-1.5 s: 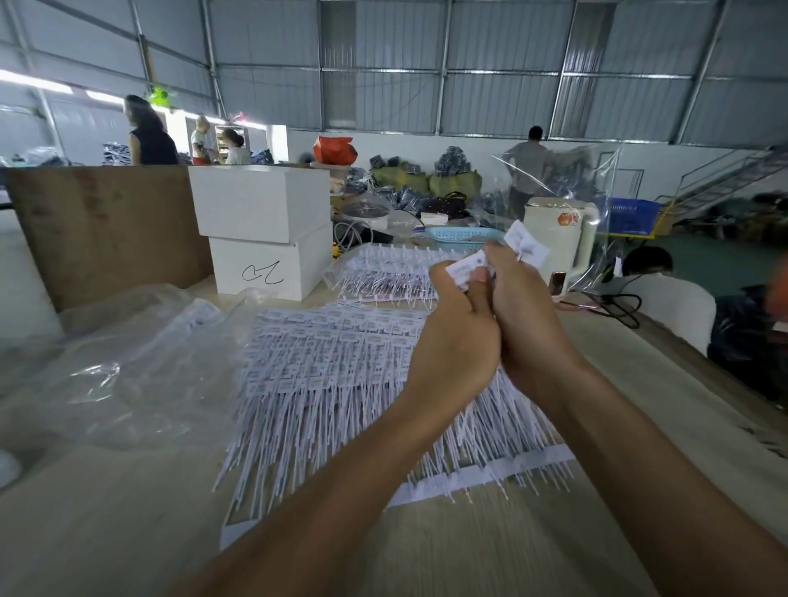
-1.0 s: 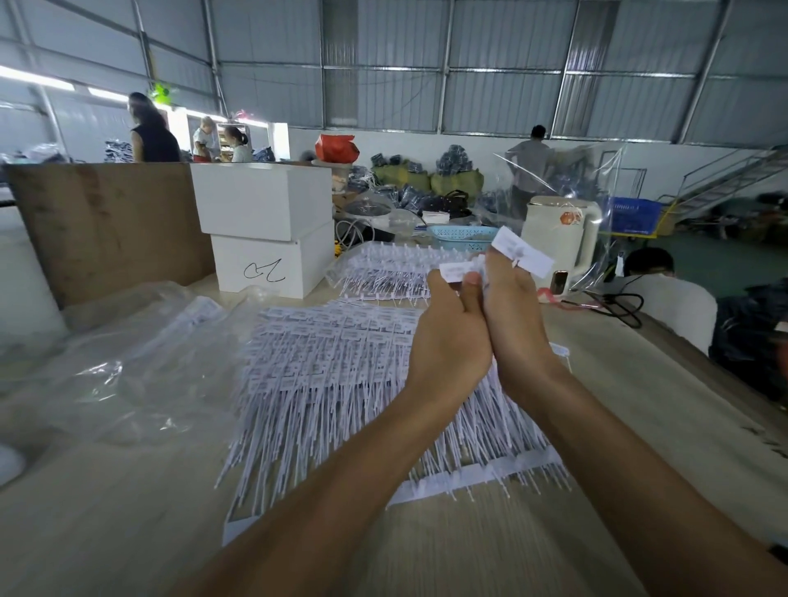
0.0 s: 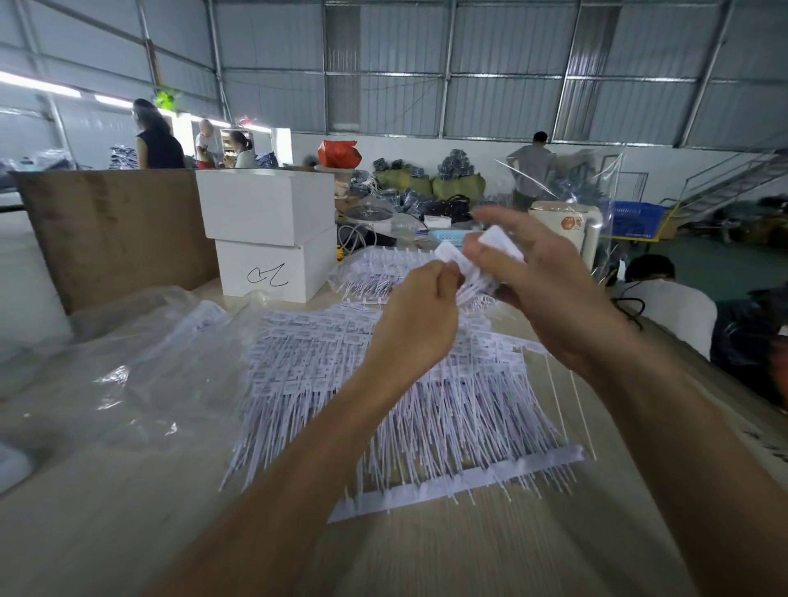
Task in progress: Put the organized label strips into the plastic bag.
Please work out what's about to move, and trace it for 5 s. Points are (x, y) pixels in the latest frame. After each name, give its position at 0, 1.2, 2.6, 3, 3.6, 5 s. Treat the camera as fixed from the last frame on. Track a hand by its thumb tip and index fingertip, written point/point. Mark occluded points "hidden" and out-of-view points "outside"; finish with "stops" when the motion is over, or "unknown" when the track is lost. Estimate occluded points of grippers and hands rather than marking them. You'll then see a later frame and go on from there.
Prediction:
bundle of white label ties: (470, 268) (240, 221) hidden (176, 342) hidden hidden
clear plastic bag: (142, 369) (142, 369) (27, 348) (82, 335) (124, 370) (124, 370)
white label tie strip: (523, 343) (523, 343) (523, 343) (523, 343) (523, 343) (481, 233)
left hand: (452, 258)/(465, 291) (257, 224)/(251, 266) unknown
right hand: (465, 247)/(469, 214) (323, 211)/(332, 194) (151, 282)/(153, 295) (169, 282)/(169, 278) (327, 342)/(309, 343) (573, 218)/(571, 205)

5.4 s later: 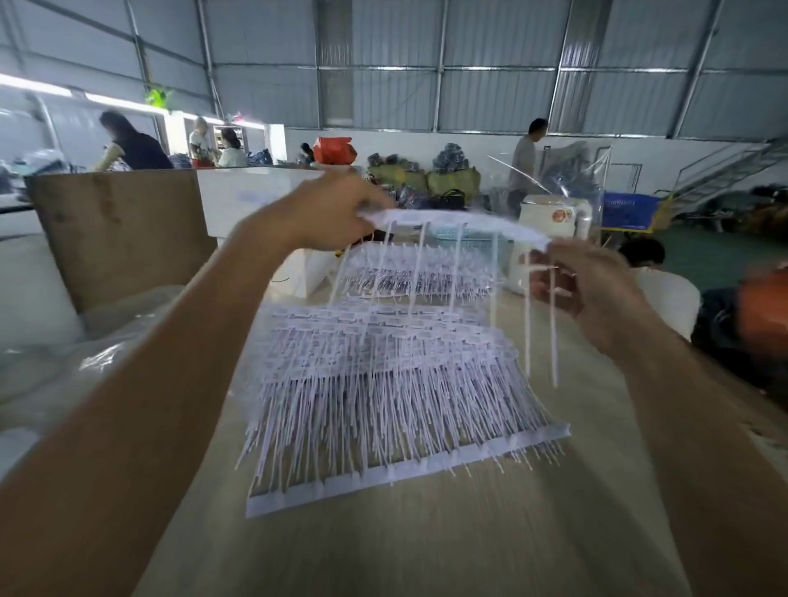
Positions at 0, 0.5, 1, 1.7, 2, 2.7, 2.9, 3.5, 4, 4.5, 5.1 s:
white label tie strip: (453, 223) (365, 343) (371, 325) (353, 314) (354, 310) (375, 293) (360, 299) (395, 272) (401, 279) (402, 280) (398, 272)
left hand: (368, 222)/(388, 210) (395, 328)/(402, 321) (421, 299)/(416, 322) (413, 287)/(411, 307) (420, 293)/(407, 281) (388, 286)/(378, 309) (377, 287)/(373, 306) (403, 281)/(402, 264) (398, 284)/(405, 266) (394, 285)/(404, 267) (392, 266)/(375, 293)
right hand: (548, 248)/(536, 249) (445, 338)/(440, 338) (444, 310)/(440, 311) (453, 258)/(446, 255) (420, 279)/(419, 290) (413, 288)/(415, 286) (487, 232)/(470, 219) (426, 269)/(420, 261) (458, 242)/(451, 259) (458, 244)/(435, 274) (420, 263)/(427, 299)

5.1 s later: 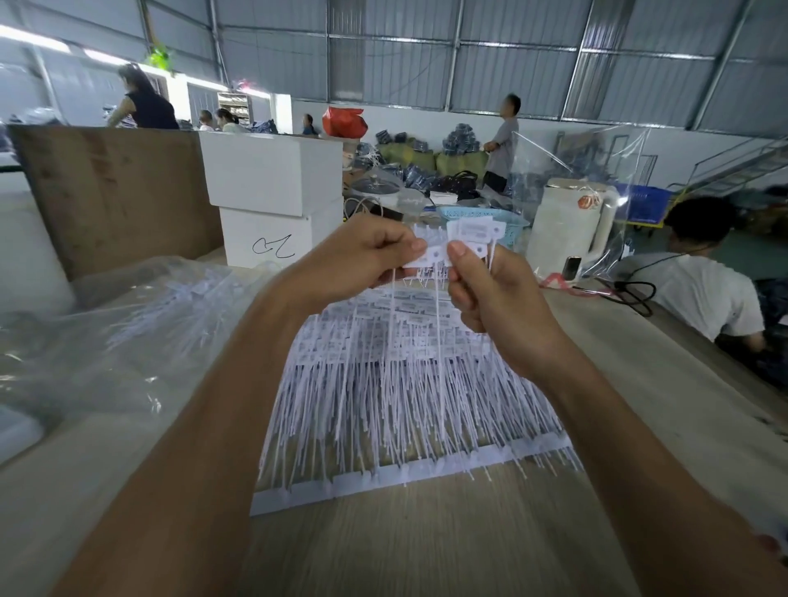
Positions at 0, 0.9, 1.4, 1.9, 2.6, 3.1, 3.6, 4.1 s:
white label tie strip: (437, 251) (422, 243) (423, 253) (387, 294) (440, 240) (433, 239) (450, 233) (437, 250)
left hand: (418, 246)/(397, 275) (391, 254)/(408, 262) (406, 257)/(405, 275) (397, 290)/(382, 304) (412, 235)/(397, 246) (397, 241)/(381, 272) (393, 239)/(392, 263) (410, 275)/(408, 262)
right hand: (452, 243)/(457, 285) (463, 236)/(458, 279) (426, 245)/(429, 288) (486, 225)/(469, 226) (425, 244)/(429, 282) (458, 246)/(447, 251) (484, 227)/(470, 267) (412, 248)/(415, 295)

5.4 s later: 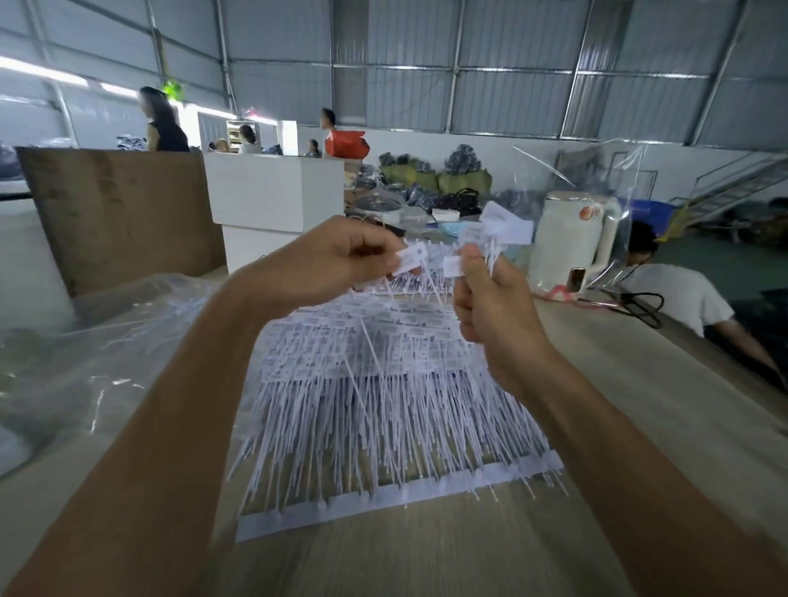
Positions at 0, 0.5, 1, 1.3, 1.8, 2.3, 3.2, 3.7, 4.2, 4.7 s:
white label tie strip: (462, 249) (450, 259) (462, 251) (478, 245) (438, 267) (482, 242) (480, 243) (460, 282) (544, 221) (492, 248)
left hand: (397, 262)/(407, 277) (413, 281)/(417, 283) (418, 252)/(405, 267) (420, 239)/(412, 257) (405, 257)/(412, 283) (429, 269)/(448, 276) (425, 261)/(432, 265) (433, 272)/(441, 281) (411, 273)/(432, 261) (436, 275)/(435, 263)
right hand: (468, 246)/(465, 276) (440, 242)/(417, 308) (444, 258)/(461, 294) (457, 252)/(464, 280) (463, 288)/(446, 270) (476, 242)/(459, 269) (446, 248)/(448, 284) (468, 277)/(468, 266) (518, 219)/(505, 241) (468, 225)/(449, 271)

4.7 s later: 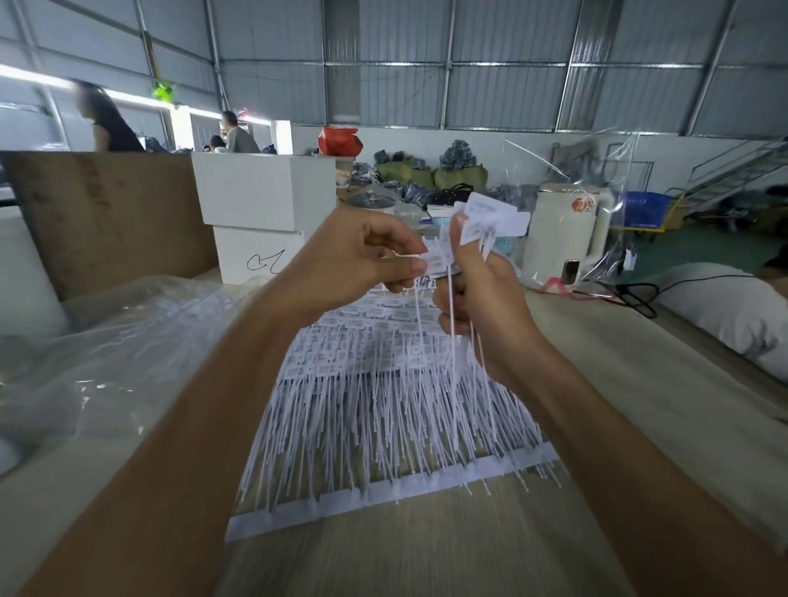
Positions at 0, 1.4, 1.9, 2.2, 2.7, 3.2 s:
white label tie strip: (478, 240) (512, 227) (476, 244) (494, 243) (523, 257) (454, 227)
left hand: (423, 268)/(422, 256) (453, 238)/(448, 237) (440, 227)/(435, 225) (448, 230)/(441, 212) (502, 275)/(494, 329) (430, 257)/(426, 297)
right hand: (452, 216)/(436, 264) (487, 216)/(475, 237) (445, 237)/(437, 254) (461, 229)/(449, 245) (501, 238)/(493, 267) (460, 241)/(437, 251)

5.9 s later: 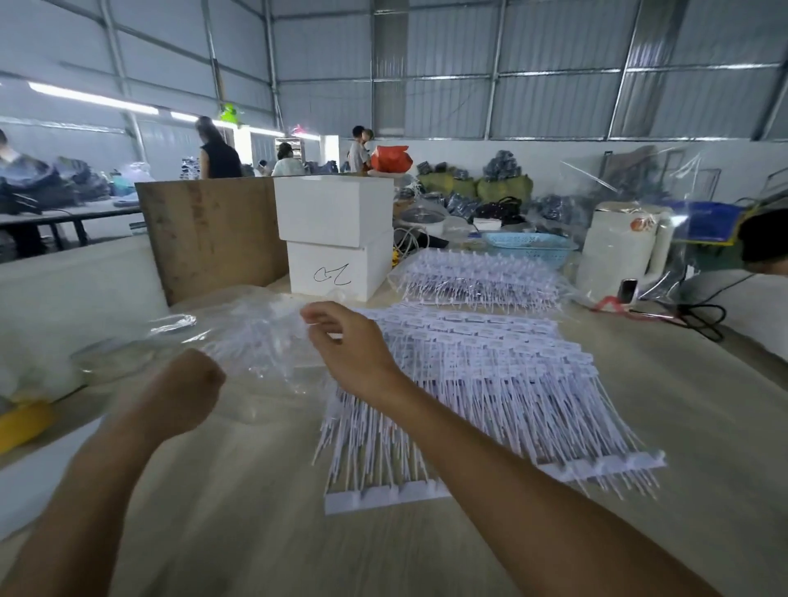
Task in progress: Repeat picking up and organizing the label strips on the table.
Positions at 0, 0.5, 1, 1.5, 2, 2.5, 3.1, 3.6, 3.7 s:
clear plastic bag: (222, 345) (318, 345) stops
white label tie strip: hidden hidden (507, 338) (512, 315) (523, 266) (509, 270) (505, 268) (509, 285) (512, 284)
left hand: (212, 378)/(204, 387) (473, 282)/(469, 290) (451, 338)/(452, 323) (440, 327)/(453, 318) (517, 248)/(524, 266) (506, 248)/(496, 278) (505, 265)/(509, 279) (517, 293)/(498, 281) (512, 288)/(503, 287)
right hand: (315, 329)/(304, 320) (553, 311)/(550, 298) (565, 357)/(575, 343) (575, 323)/(586, 313) (544, 264)/(536, 259) (531, 272)/(536, 267) (606, 240)/(589, 228) (517, 291)/(507, 287) (521, 287)/(514, 283)

